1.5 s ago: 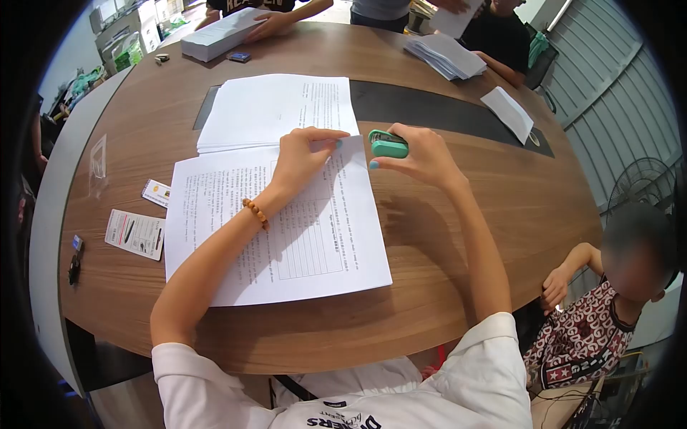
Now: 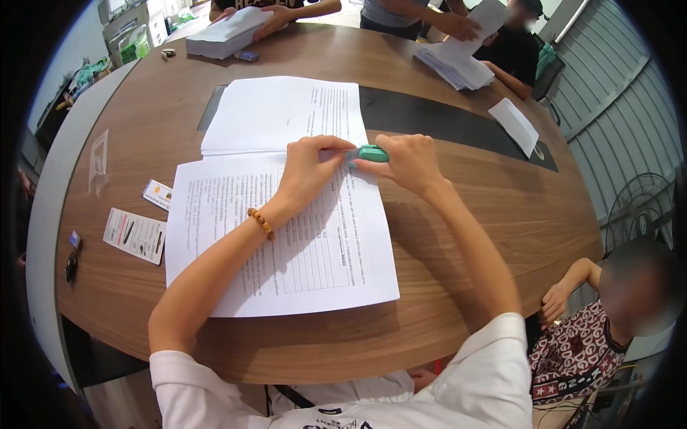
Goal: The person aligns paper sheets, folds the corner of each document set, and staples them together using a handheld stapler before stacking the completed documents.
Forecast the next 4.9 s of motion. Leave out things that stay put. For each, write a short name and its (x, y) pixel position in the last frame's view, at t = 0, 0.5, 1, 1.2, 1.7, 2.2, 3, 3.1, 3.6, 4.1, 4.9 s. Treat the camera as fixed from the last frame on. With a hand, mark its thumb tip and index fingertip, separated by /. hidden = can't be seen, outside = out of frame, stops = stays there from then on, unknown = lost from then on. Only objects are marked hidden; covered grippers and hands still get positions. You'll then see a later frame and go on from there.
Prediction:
green handheld stapler: (372, 154) (413, 144) (449, 167) (452, 168) (457, 172) (454, 165) (451, 161) (451, 162) (447, 155) (457, 157) (449, 178)
set of printed sheets: (282, 234) (285, 232) (291, 182) (265, 104) (245, 23) (298, 14) (304, 109) stops
left hand: (340, 156)/(348, 147) (341, 155)/(349, 147) (330, 84)/(327, 80) outside outside outside (356, 141)/(352, 143) (369, 131)/(372, 125) (358, 154)/(371, 139) (368, 120)/(360, 116) (353, 166)/(357, 150)
right hand: (355, 168)/(389, 159) (395, 151)/(413, 156) (457, 149)/(435, 163) (456, 150)/(436, 161) (459, 151)/(437, 166) (455, 150)/(436, 165) (448, 150)/(433, 166) (448, 150)/(433, 166) (439, 151)/(422, 150) (441, 152)/(439, 153) (408, 115)/(372, 101)

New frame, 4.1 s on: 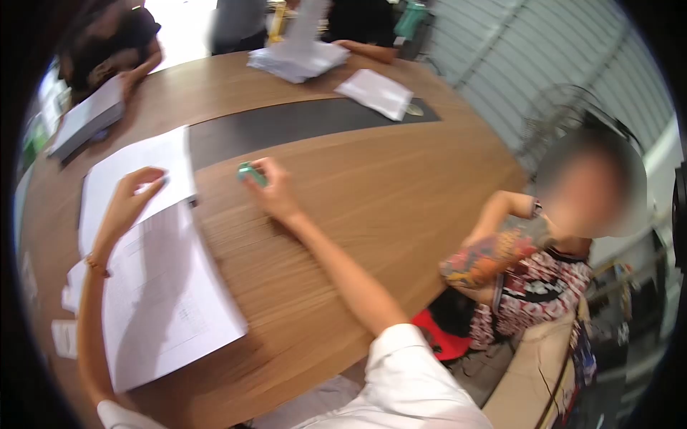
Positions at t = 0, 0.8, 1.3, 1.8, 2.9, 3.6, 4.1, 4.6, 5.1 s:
green handheld stapler: (252, 175) (246, 203) stops
left hand: (160, 182)/(161, 175) (166, 227)/(169, 208) (167, 227)/(170, 208) (169, 236)/(170, 200) (168, 239)/(157, 231) (168, 244)/(165, 234) stops
right hand: (240, 174)/(251, 170) (187, 160)/(168, 154) (177, 206)/(184, 185) (185, 243)/(185, 207) (189, 240)/(176, 213) (192, 241)/(177, 213) (191, 242)/(187, 213) (193, 241)/(174, 210) (192, 243)/(187, 211)

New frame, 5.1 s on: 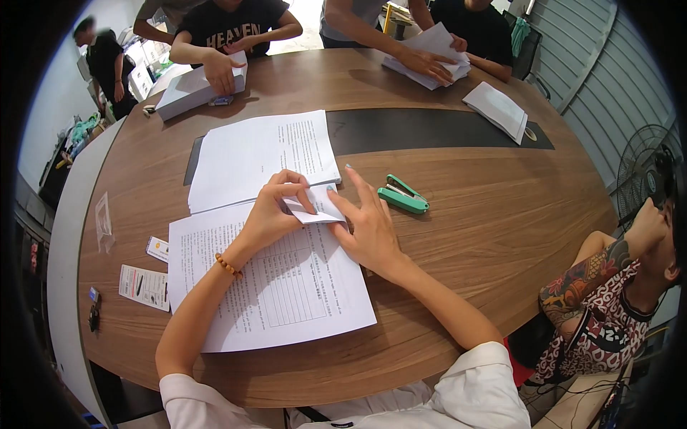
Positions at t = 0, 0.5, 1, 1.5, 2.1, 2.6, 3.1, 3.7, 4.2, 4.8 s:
green handheld stapler: (403, 196) (403, 196) (403, 196) (403, 196) (403, 196) (403, 196) (387, 186) (344, 182) (338, 182) (333, 183)
left hand: (311, 222)/(312, 212) (312, 220)/(311, 206) (310, 222)/(310, 213) (311, 212)/(316, 183) (310, 206)/(320, 176) (307, 198)/(321, 176) stops
right hand: (333, 224)/(335, 192) (333, 220)/(338, 177) (334, 226)/(326, 196) (334, 212)/(341, 174) (339, 203)/(338, 181) (340, 201)/(338, 179) (384, 188)/(384, 179) (335, 172)/(350, 192) (330, 173)/(345, 188) (330, 181)/(350, 189)

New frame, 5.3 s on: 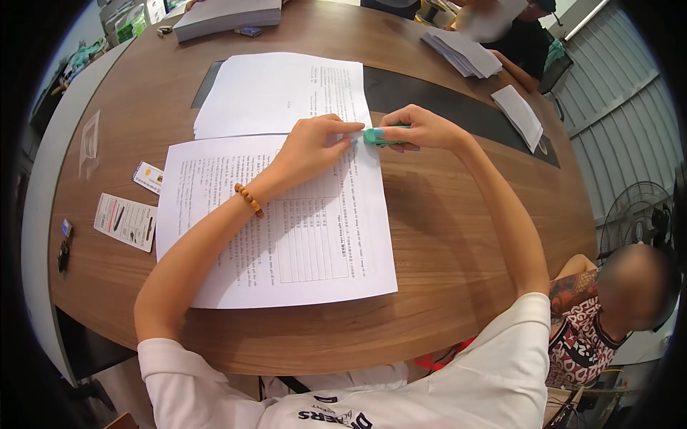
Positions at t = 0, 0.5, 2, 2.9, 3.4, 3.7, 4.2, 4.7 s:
green handheld stapler: (384, 136) (380, 137) (439, 162) stops
set of printed sheets: (278, 221) (277, 217) (273, 214) (271, 219) (232, 140) outside (287, 81) (282, 88)
left hand: (347, 141)/(361, 128) (342, 144)/(360, 127) (337, 138)/(349, 135) (291, 145)/(311, 148) (207, 19)/(217, 7) unknown
right hand: (378, 133)/(389, 148) (372, 137)/(389, 146) (423, 167)/(434, 155) stops

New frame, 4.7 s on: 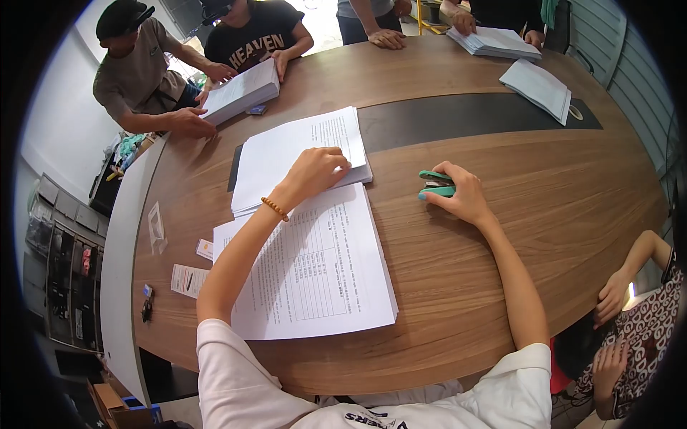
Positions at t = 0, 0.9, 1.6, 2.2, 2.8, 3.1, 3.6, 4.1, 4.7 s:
set of printed sheets: (295, 156) (284, 137) (294, 154) stops
left hand: (343, 170)/(344, 168) (264, 103)/(267, 102) (350, 175)/(348, 170) (364, 184)/(366, 156) (347, 203)/(341, 194) (346, 202)/(337, 195) (346, 189)/(347, 178) (343, 194)/(344, 184) (342, 194)/(342, 186)
right hand: (422, 195)/(437, 176) (423, 195)/(438, 178) (423, 195)/(438, 177) (424, 195)/(437, 176) (427, 194)/(431, 175) (432, 179)/(428, 156) (389, 129)/(365, 124) (359, 122)/(334, 121) (376, 125)/(347, 121)

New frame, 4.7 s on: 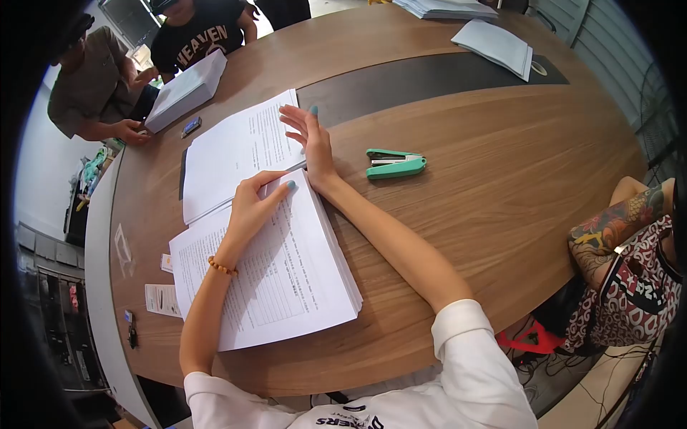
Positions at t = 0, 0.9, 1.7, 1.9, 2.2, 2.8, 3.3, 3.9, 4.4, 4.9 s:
left hand: (287, 186)/(288, 177) (289, 198)/(287, 175) (286, 159)/(290, 172) (283, 154)/(292, 164) (109, 248)/(134, 220) (151, 242)/(177, 216) (172, 237)/(184, 229) stops
right hand: (314, 106)/(285, 107) (307, 232)/(313, 184) (278, 348)/(243, 350) (275, 341)/(237, 340) (378, 141)/(342, 118) (298, 157)/(295, 135) (308, 152)/(290, 164) (300, 158)/(292, 172) stops

